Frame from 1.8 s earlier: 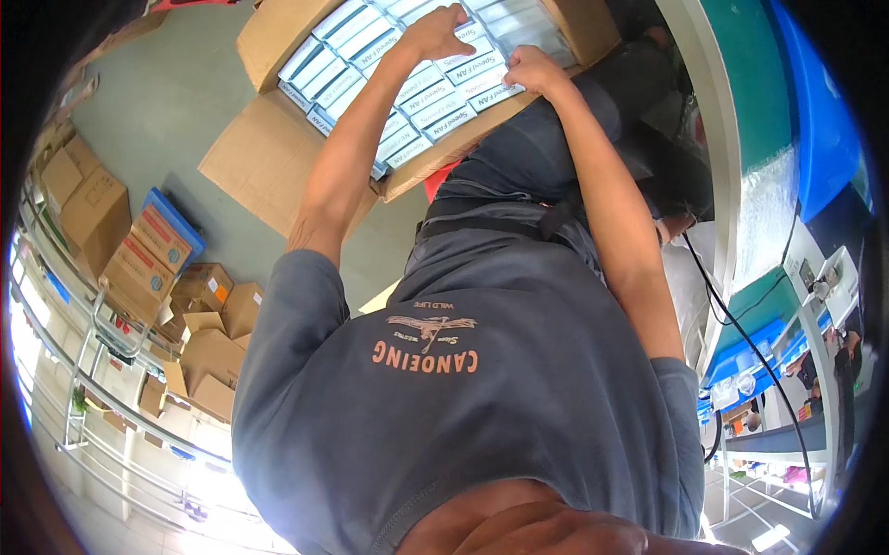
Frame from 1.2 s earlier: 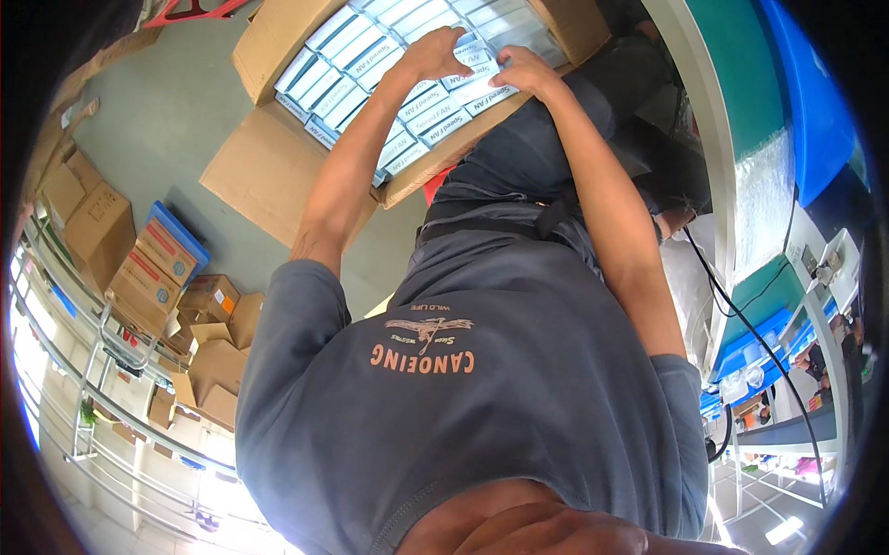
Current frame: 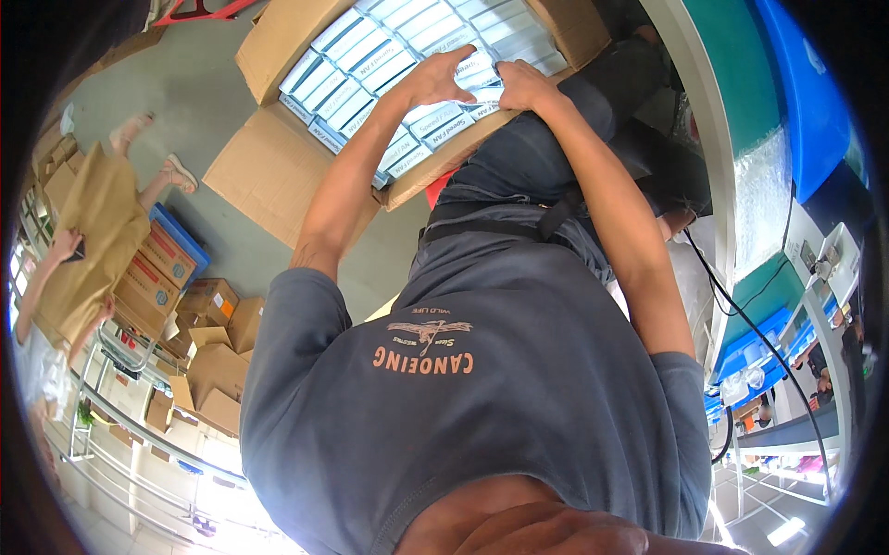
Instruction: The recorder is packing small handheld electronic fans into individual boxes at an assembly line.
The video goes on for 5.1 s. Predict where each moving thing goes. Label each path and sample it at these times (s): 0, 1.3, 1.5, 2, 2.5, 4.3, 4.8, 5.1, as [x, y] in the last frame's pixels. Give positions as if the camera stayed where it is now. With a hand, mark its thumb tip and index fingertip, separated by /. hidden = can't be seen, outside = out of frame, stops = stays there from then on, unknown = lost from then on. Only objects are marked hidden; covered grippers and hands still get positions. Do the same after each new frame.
bunch of light blue fan handles: [481, 78] [816, 112] [812, 96] [839, 160] stops
round light blue fan head: hidden [755, 371] [755, 371] [755, 371] [755, 371] [744, 337] [739, 338] [739, 342]

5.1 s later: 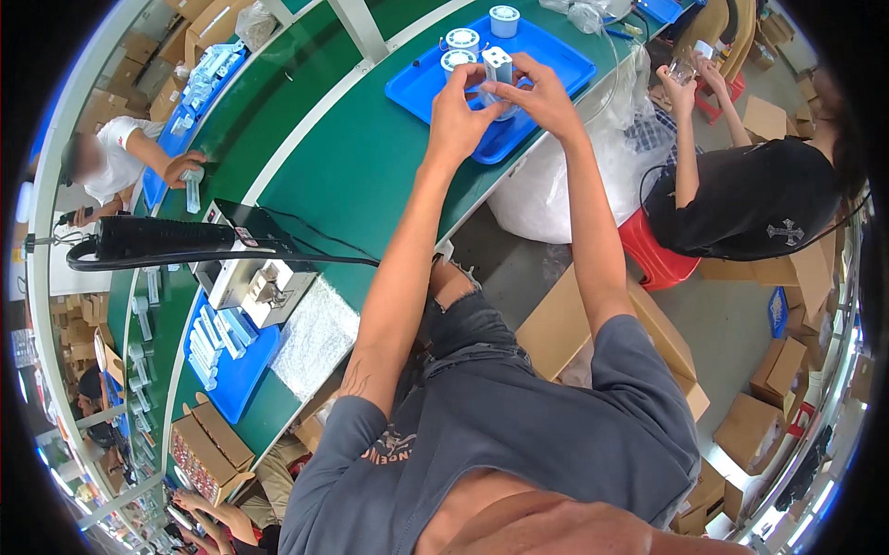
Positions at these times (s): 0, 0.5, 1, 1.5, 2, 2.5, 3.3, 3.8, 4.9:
light blue fan handle: [497, 74] [527, 78] [514, 86] [506, 87] [509, 84] [504, 78] [344, 111] [327, 126] [327, 126]
round light blue fan head: [497, 105] [492, 106] [488, 107] [488, 108] [489, 108] [493, 109] [384, 129] [371, 135] [371, 135]
round light blue fan head: [457, 62] [457, 62] [457, 62] [457, 62] [457, 62] [457, 62] [457, 62] [469, 81] [291, 381]
left hand: [507, 103]/[486, 70] [505, 124]/[485, 82] [514, 121]/[491, 84] [517, 124]/[498, 89] [522, 122]/[497, 88] [521, 117]/[493, 84] [374, 108]/[369, 131] [376, 108]/[355, 104] [247, 356]/[237, 350]
right hand: [490, 88]/[494, 64] [514, 84]/[523, 70] [500, 97]/[514, 74] [497, 97]/[507, 75] [508, 98]/[526, 95] [507, 93]/[517, 94] [506, 72]/[511, 70] [464, 98]/[476, 60] [316, 351]/[277, 335]

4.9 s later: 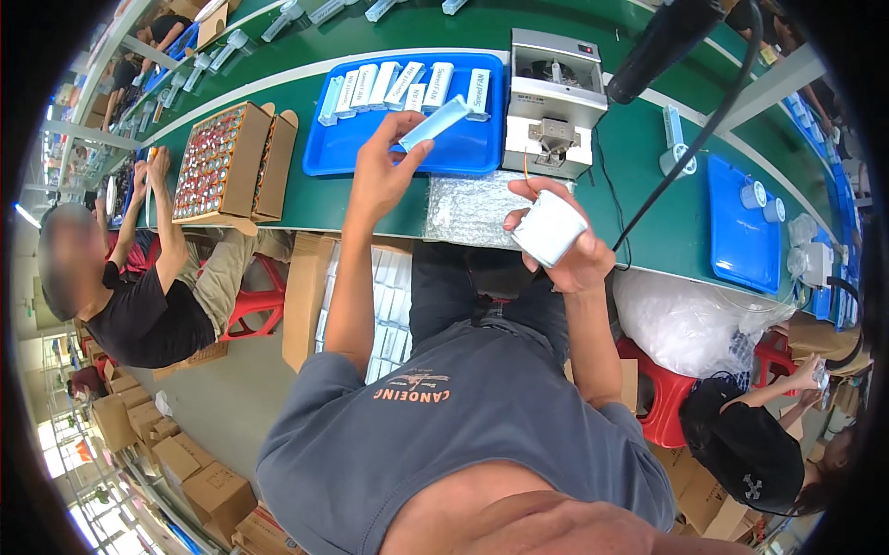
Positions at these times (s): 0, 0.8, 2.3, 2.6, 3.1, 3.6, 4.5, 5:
light blue fan handle: [672, 126] [672, 126] outside [463, 6] stops
round light blue fan head: [678, 161] [678, 161] outside outside stops
round light blue fan head: [549, 229] hidden hidden hidden [776, 277] [527, 259] [521, 208] [540, 221]
light blue fan handle: [435, 123] [415, 240] hidden hidden [450, 327] [453, 162] [498, 153] [556, 194]
left hand: [431, 140]/[421, 124] [438, 207]/[442, 204] [480, 295]/[479, 289] [473, 298]/[473, 291] [442, 338]/[466, 316] [457, 161]/[477, 157] [515, 171]/[502, 154] [544, 223]/[546, 189]
right hand: [593, 238]/[529, 173] [726, 168]/[730, 166] outside outside [813, 291]/[799, 275] [527, 232]/[498, 234] [511, 217]/[527, 190] [562, 221]/[579, 181]

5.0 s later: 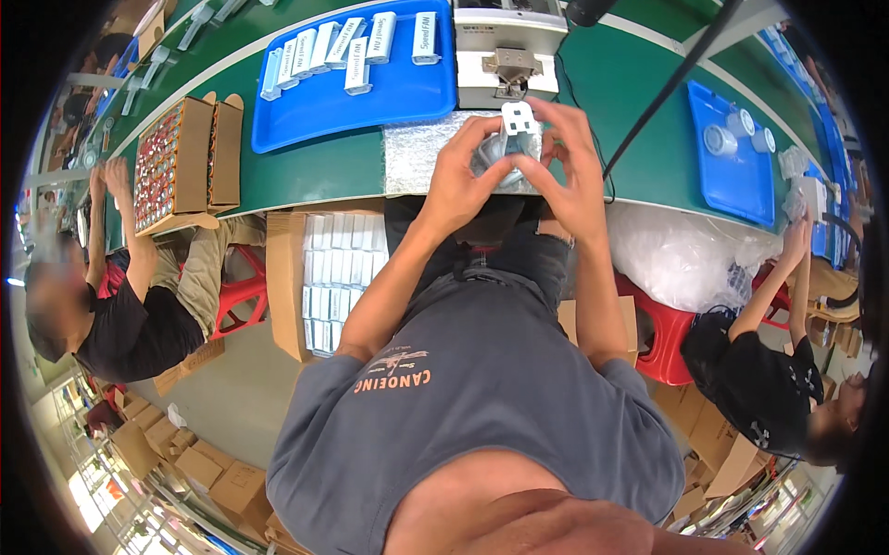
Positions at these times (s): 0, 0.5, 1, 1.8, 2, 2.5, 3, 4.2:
round light blue fan head: [506, 161] [508, 157] [506, 157] [509, 155] [511, 198] [540, 268] [663, 80] outside
light blue fan handle: [521, 130] [537, 138] [537, 148] [531, 125] [533, 134] [603, 245] [711, 88] outside
left hand: [513, 163]/[510, 127] [528, 180]/[521, 128] [531, 181]/[524, 129] [528, 176]/[513, 130] [517, 197]/[520, 149] [559, 271]/[572, 241] [429, 57]/[414, 55] [433, 72]/[412, 58]
right hand: [531, 158]/[545, 114] [539, 153]/[540, 120] [545, 162]/[537, 125] [547, 172]/[555, 166] [549, 192]/[554, 193] [632, 230]/[616, 228] [739, 81]/[728, 89] outside

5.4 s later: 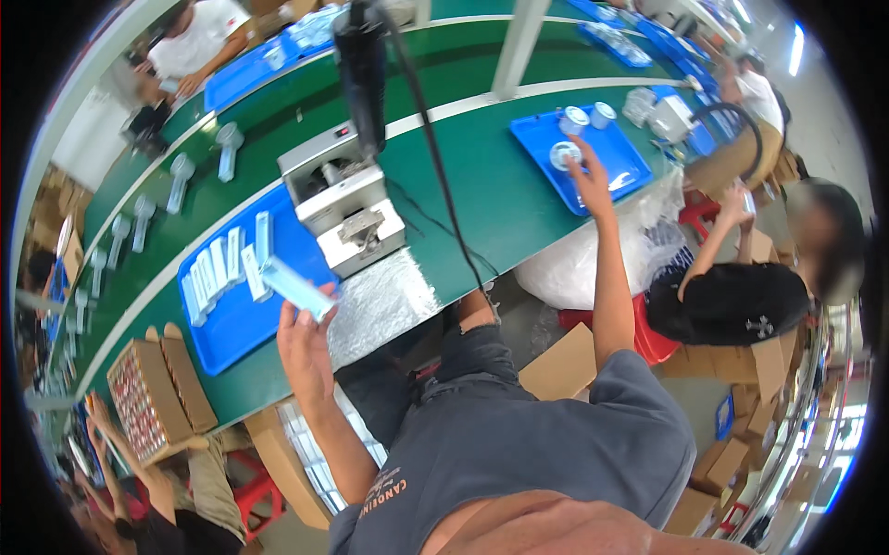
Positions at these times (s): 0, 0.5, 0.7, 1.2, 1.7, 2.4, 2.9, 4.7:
light blue fan handle: [297, 289] [324, 264] [322, 267] [338, 267] [374, 271] [377, 278] [383, 270] [303, 47]
round light blue fan head: [564, 155] [413, 343] [405, 330] [387, 330] [391, 323] [404, 319] [401, 308] [288, 48]
light blue fan handle: [263, 236] [263, 236] [263, 236] [263, 236] [263, 236] [263, 236] [263, 236] [288, 234]
left hand: [307, 308]/[308, 282] [325, 287]/[337, 259] [330, 297]/[335, 264] [355, 301]/[328, 268] [383, 320]/[349, 278] [393, 325]/[357, 286] [415, 323]/[361, 283] [294, 261]/[282, 235]
right hand: [565, 161]/[572, 138] [416, 315]/[386, 322] [405, 296]/[382, 311] [405, 330]/[384, 287] [416, 322]/[395, 275] [420, 317]/[398, 274] [413, 314]/[392, 269] [309, 39]/[314, 47]

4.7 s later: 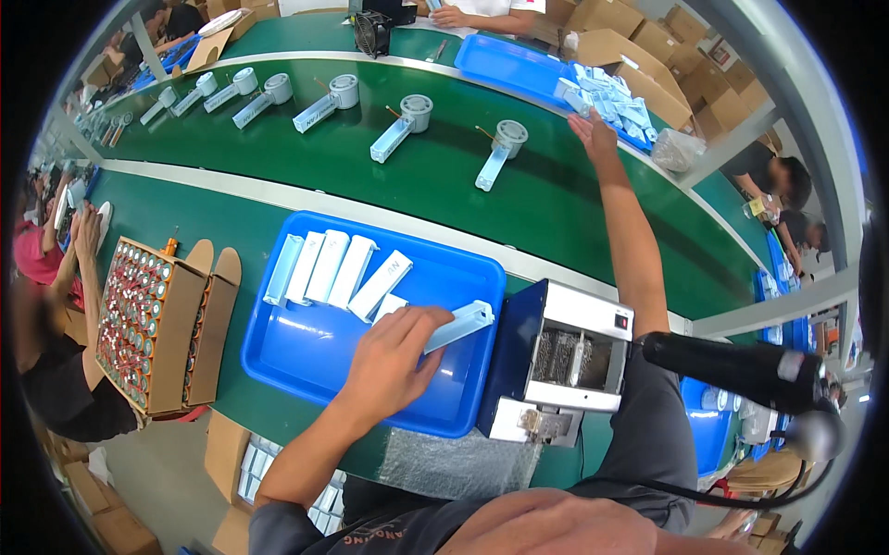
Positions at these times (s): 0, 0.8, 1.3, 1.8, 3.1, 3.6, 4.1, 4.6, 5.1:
light blue fan handle: [457, 326] outside [487, 501] [479, 507] [482, 464] [521, 487] [565, 489] [555, 499] [549, 495]
round light blue fan head: [714, 398] [713, 397] [651, 539] [506, 529] [505, 468] [511, 491] [513, 472] stops
left hand: [434, 349]/[450, 322] outside/[500, 549] [472, 486]/[485, 439] [467, 481]/[473, 436] [479, 446]/[473, 406] [509, 477]/[508, 430] [518, 482]/[532, 445] [515, 486]/[533, 443] [512, 486]/[532, 443]
right hand: [592, 105]/[585, 114] [714, 395]/[729, 389] [659, 547]/[676, 509] [512, 527]/[505, 500] [497, 469]/[494, 455] [516, 488]/[538, 462] [541, 470]/[562, 442] [535, 476]/[557, 453] [533, 475]/[548, 453]

